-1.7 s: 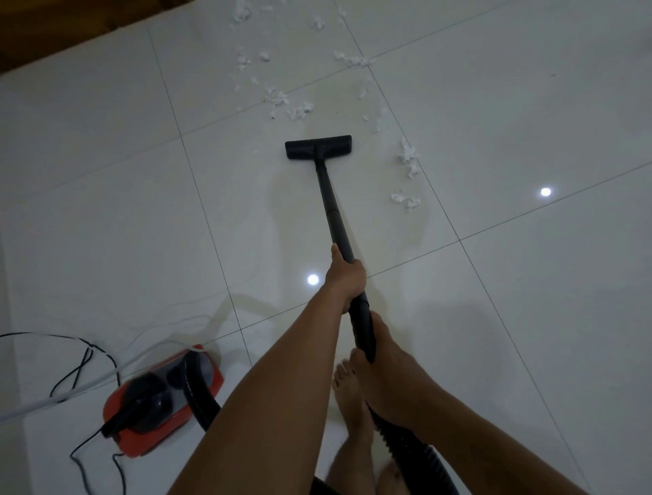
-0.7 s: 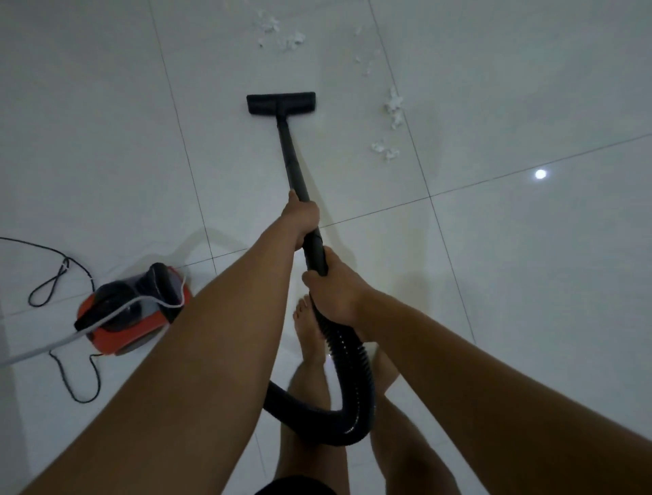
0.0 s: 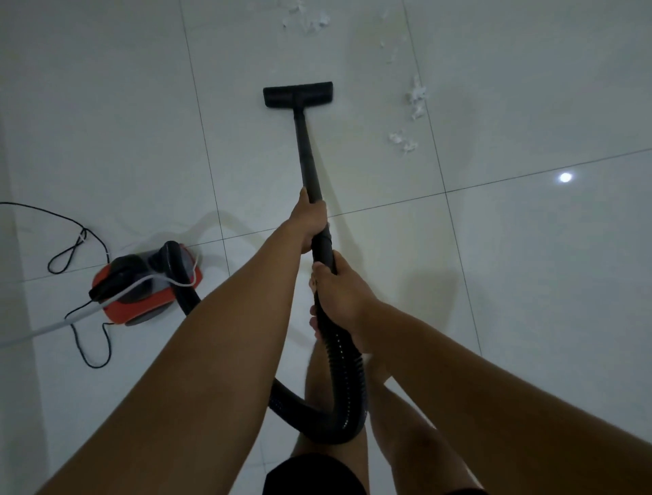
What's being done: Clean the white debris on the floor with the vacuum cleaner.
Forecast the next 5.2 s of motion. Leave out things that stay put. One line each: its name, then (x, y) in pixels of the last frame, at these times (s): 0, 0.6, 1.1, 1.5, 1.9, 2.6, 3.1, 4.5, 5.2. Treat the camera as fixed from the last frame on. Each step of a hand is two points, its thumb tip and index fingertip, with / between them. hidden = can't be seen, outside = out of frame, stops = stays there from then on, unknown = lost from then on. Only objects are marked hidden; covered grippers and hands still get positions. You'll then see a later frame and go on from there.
vacuum cleaner with black wand and hose: (311, 181) (311, 163) (315, 159) (319, 156) (308, 101) (300, 74) (299, 140) (272, 1) outside
left hand: (320, 209)/(315, 192) (324, 196)/(305, 176) (329, 189)/(309, 171) (335, 188)/(315, 171) (325, 135)/(306, 122) (318, 109)/(300, 97) (319, 170)/(299, 156) (296, 47)/(279, 41) (301, 8)/(282, 5)
right hand: (319, 267)/(312, 268) (320, 243)/(320, 239) (324, 242)/(331, 225) (333, 240)/(341, 221) (324, 172)/(332, 158) (314, 142)/(322, 133) (314, 216)/(317, 208) (284, 55)/(285, 65) (294, 5)/(296, 15)

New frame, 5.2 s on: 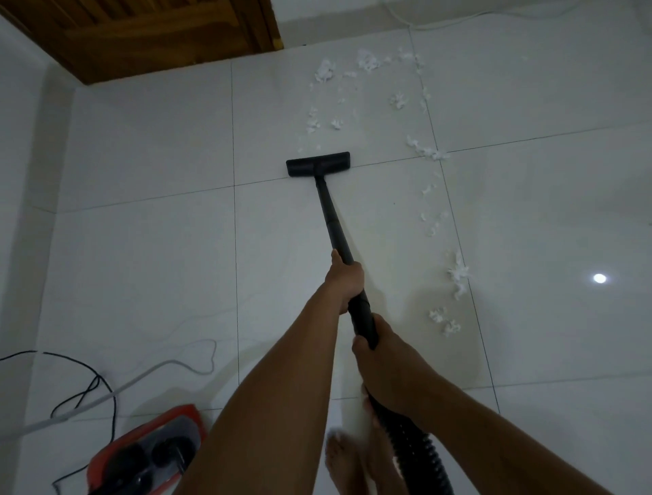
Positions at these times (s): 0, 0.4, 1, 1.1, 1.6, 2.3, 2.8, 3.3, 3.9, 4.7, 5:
vacuum cleaner with black wand and hose: (339, 243) (323, 207) (293, 151) (291, 154) (289, 207) (296, 136) (298, 83) (300, 88) (305, 107) (304, 40) (304, 29)
left hand: (356, 268)/(335, 248) (340, 235)/(321, 218) (305, 182)/(295, 168) (304, 186)/(293, 172) (307, 239)/(300, 226) (311, 176)/(307, 172) (310, 123)/(305, 118) (313, 125)/(307, 120) (319, 142)/(310, 137) (316, 79)/(307, 76) (315, 67)/(306, 64)
right hand: (357, 333)/(356, 321) (332, 286)/(334, 277) (284, 210)/(292, 210) (282, 216)/(290, 215) (275, 281)/(286, 279) (277, 187)/(286, 194) (281, 118)/(290, 125) (288, 125)/(296, 132) (291, 155)/(302, 165) (295, 70)/(302, 80) (295, 57)/(303, 67)

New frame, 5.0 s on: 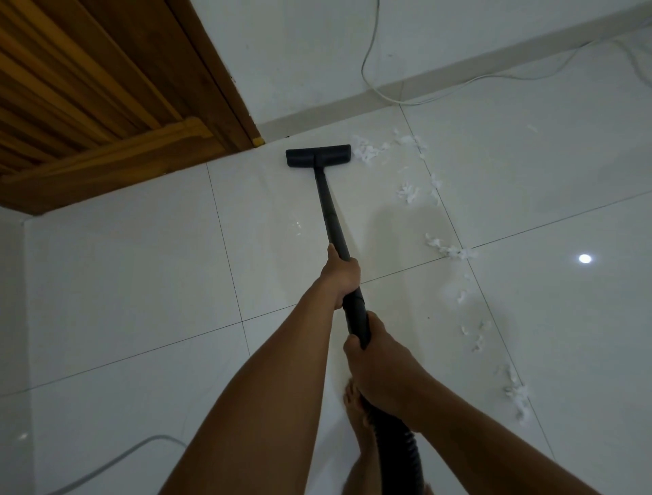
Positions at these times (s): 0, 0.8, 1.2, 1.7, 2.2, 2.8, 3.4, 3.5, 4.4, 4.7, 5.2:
vacuum cleaner with black wand and hose: (336, 236) (327, 232) (324, 218) (328, 179) (338, 234) (426, 400) outside outside outside outside outside
left hand: (350, 263)/(331, 244) (347, 262)/(330, 244) (346, 248)/(331, 236) (344, 204)/(324, 193) (353, 258)/(332, 241) (431, 408)/(402, 375) outside outside outside outside outside
right hand: (354, 330)/(356, 316) (349, 329)/(349, 320) (341, 306)/(346, 305) (348, 251)/(349, 240) (365, 323)/(367, 300) outside outside outside outside outside outside

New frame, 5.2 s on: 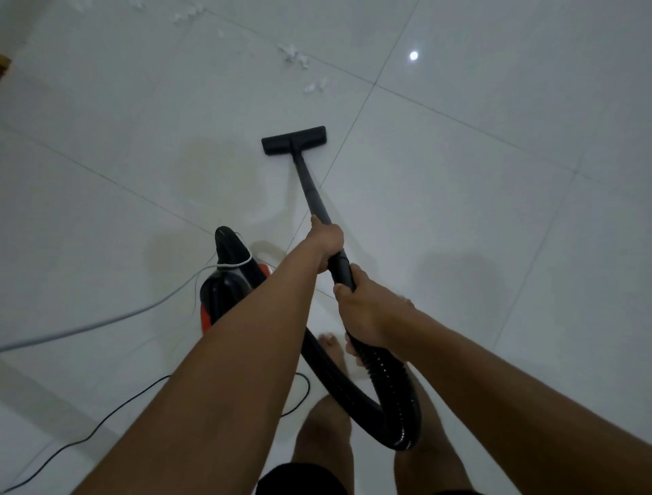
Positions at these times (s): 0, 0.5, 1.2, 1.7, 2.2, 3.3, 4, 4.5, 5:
vacuum cleaner with black wand and hose: (317, 208) (326, 228) (336, 202) (354, 165) (365, 154) (348, 78) (408, 109) (401, 104) (335, 67)
left hand: (333, 232)/(311, 213) (338, 255)/(320, 229) (348, 233)/(329, 210) (364, 193)/(345, 175) (378, 182)/(355, 170) (362, 104)/(340, 97) (420, 135)/(391, 129) (419, 130)/(388, 129) (358, 93)/(331, 94)
right hand: (337, 284)/(339, 268) (339, 306)/(341, 292) (344, 282)/(355, 259) (367, 240)/(372, 224) (386, 232)/(399, 206) (379, 136)/(386, 123) (458, 168)/(453, 154) (467, 159)/(456, 141) (393, 113)/(389, 99)

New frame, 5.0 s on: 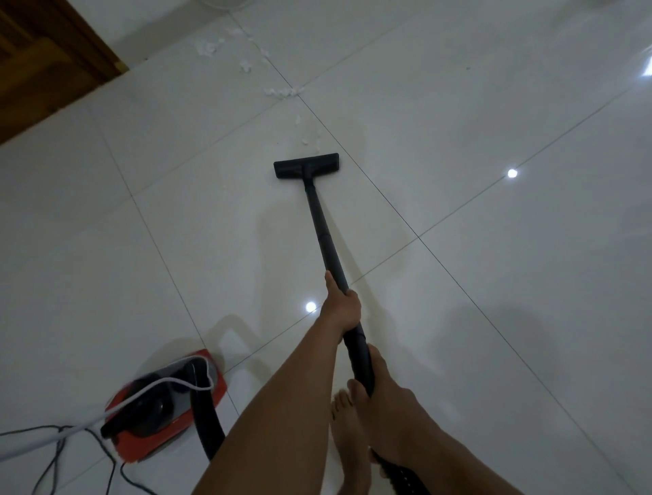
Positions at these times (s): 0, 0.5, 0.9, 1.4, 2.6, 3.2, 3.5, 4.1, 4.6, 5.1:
vacuum cleaner with black wand and hose: (331, 260) (313, 212) (308, 199) (315, 262) (284, 245) (301, 156) (308, 121) (312, 100) (327, 112) (332, 74)
left hand: (350, 291)/(326, 270) (331, 242)/(310, 225) (325, 228)/(304, 212) (337, 292)/(312, 270) (308, 281)/(287, 255) (323, 194)/(302, 180) (328, 159)/(307, 149) (332, 138)/(311, 130) (346, 153)/(325, 142) (348, 114)/(328, 105)
right hand: (351, 374)/(367, 337) (328, 300)/(344, 274) (321, 280)/(336, 257) (333, 374)/(346, 339) (282, 354)/(302, 327) (304, 227)/(319, 214) (322, 181)/(334, 169) (323, 152)/(336, 144) (334, 169)/(349, 162) (344, 120)/(347, 118)

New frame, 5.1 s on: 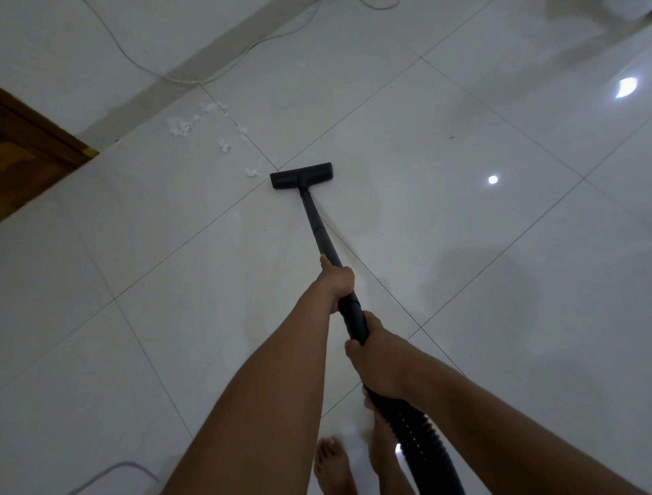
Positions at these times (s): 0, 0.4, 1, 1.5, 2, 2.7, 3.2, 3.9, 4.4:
vacuum cleaner with black wand and hose: (326, 247) (322, 238) (276, 217) (259, 159) (254, 124) (264, 83) (274, 65) (285, 52) (310, 75)
left hand: (345, 275)/(321, 253) (342, 269)/(318, 249) (301, 247)/(278, 231) (283, 191)/(264, 180) (277, 160)/(262, 150) (285, 116)/(269, 109) (292, 96)/(280, 91) (303, 89)/(289, 83) (329, 115)/(313, 108)
right hand: (349, 340)/(350, 316) (349, 329)/(349, 303) (293, 296)/(302, 277) (261, 220)/(274, 213) (252, 175)/(264, 174) (267, 123)/(278, 122) (275, 102)/(284, 102) (285, 87)/(292, 91) (311, 108)/(320, 116)

